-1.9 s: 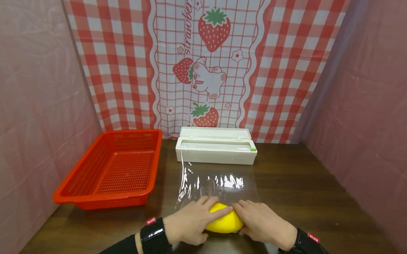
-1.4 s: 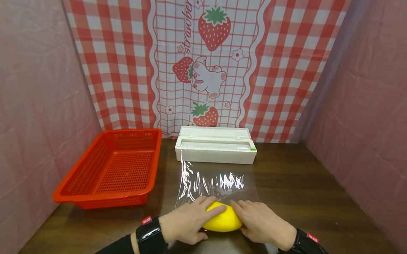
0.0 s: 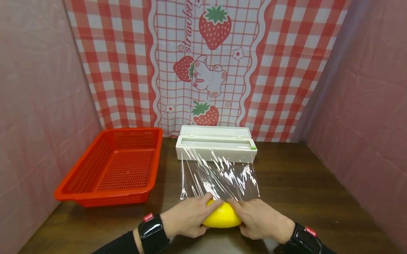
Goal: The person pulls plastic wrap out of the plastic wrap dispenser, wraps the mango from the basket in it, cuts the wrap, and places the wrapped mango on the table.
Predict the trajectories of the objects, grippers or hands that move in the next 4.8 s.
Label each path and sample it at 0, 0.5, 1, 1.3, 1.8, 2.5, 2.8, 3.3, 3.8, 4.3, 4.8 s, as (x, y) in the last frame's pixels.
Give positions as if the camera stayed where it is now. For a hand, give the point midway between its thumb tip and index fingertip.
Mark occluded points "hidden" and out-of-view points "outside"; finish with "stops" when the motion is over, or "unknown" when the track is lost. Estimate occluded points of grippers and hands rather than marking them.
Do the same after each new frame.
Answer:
yellow mango: (222, 214) (223, 212) (222, 210) (222, 209) (221, 200) (223, 194) (221, 193) (221, 191) (216, 188) (216, 185) (219, 184)
clear plastic wrap sheet: (219, 181) (217, 178) (218, 177) (218, 175) (217, 172) (217, 170) (217, 169) (216, 168) stops
left hand: (219, 214) (220, 213) (220, 208) (220, 205) (218, 194) (218, 185) (217, 183) (216, 181) (216, 178) (216, 166) (221, 184)
right hand: (238, 213) (234, 212) (234, 208) (235, 209) (234, 198) (234, 191) (236, 189) (234, 182) (222, 192) (224, 188) (224, 185)

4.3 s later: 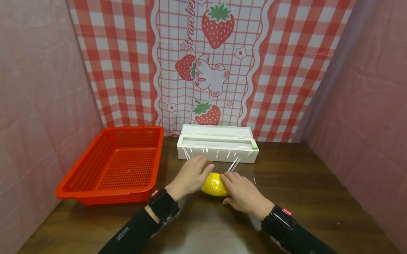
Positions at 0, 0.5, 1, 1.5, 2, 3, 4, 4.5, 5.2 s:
yellow mango: (218, 185) (220, 184) (219, 181) (219, 177) (218, 173) (219, 162) stops
left hand: (218, 166) (222, 184) (218, 182) (217, 176) (215, 173) (213, 157) (212, 154) stops
right hand: (225, 188) (225, 185) (224, 181) (226, 179) (228, 174) (234, 156) (233, 156) stops

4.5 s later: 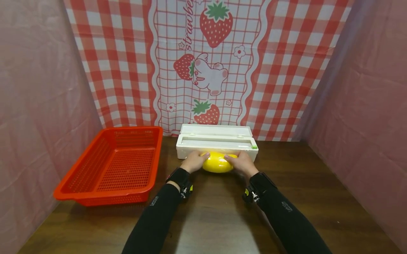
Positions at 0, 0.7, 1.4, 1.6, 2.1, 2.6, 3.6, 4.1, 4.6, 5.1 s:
yellow mango: (218, 162) (218, 163) (218, 164) (218, 164) (222, 164) (224, 163) (227, 163) (221, 161) stops
clear plastic wrap sheet: (218, 162) (218, 162) (219, 163) (219, 163) (222, 164) (226, 165) (229, 165) (219, 160) stops
left hand: (210, 153) (210, 153) (210, 154) (210, 155) (225, 160) (226, 159) (227, 156) (247, 146) (258, 145) (256, 147)
right hand: (231, 158) (231, 158) (233, 158) (232, 159) (232, 158) (251, 153) (253, 151) stops

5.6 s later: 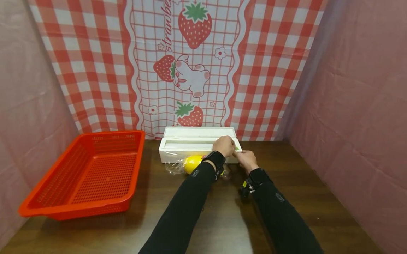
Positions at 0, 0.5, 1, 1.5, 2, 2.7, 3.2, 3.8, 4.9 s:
green slide cutter tab: (237, 148) (236, 147) (231, 147) (229, 147) (228, 147) (224, 148) (207, 148) stops
left hand: (238, 148) (238, 148) (233, 149) (230, 149) (231, 147) (226, 148) (210, 147) stops

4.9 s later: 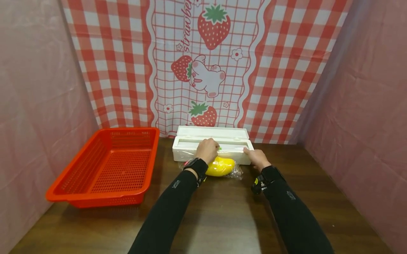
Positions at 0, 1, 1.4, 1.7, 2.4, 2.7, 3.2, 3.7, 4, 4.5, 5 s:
left hand: (222, 148) (220, 148) (219, 148) (222, 148) (220, 147) (219, 147) (213, 147) (210, 147) (210, 147) (209, 147) (206, 146)

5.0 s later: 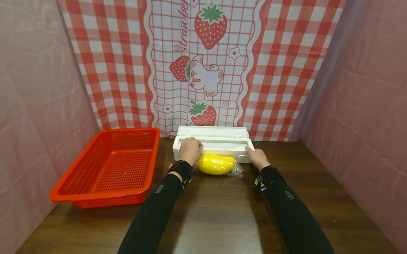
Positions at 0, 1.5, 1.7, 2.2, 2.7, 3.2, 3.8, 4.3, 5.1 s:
left hand: (206, 145) (202, 145) (202, 145) (201, 145) (201, 145) (199, 145) (192, 145) (190, 145) (186, 145)

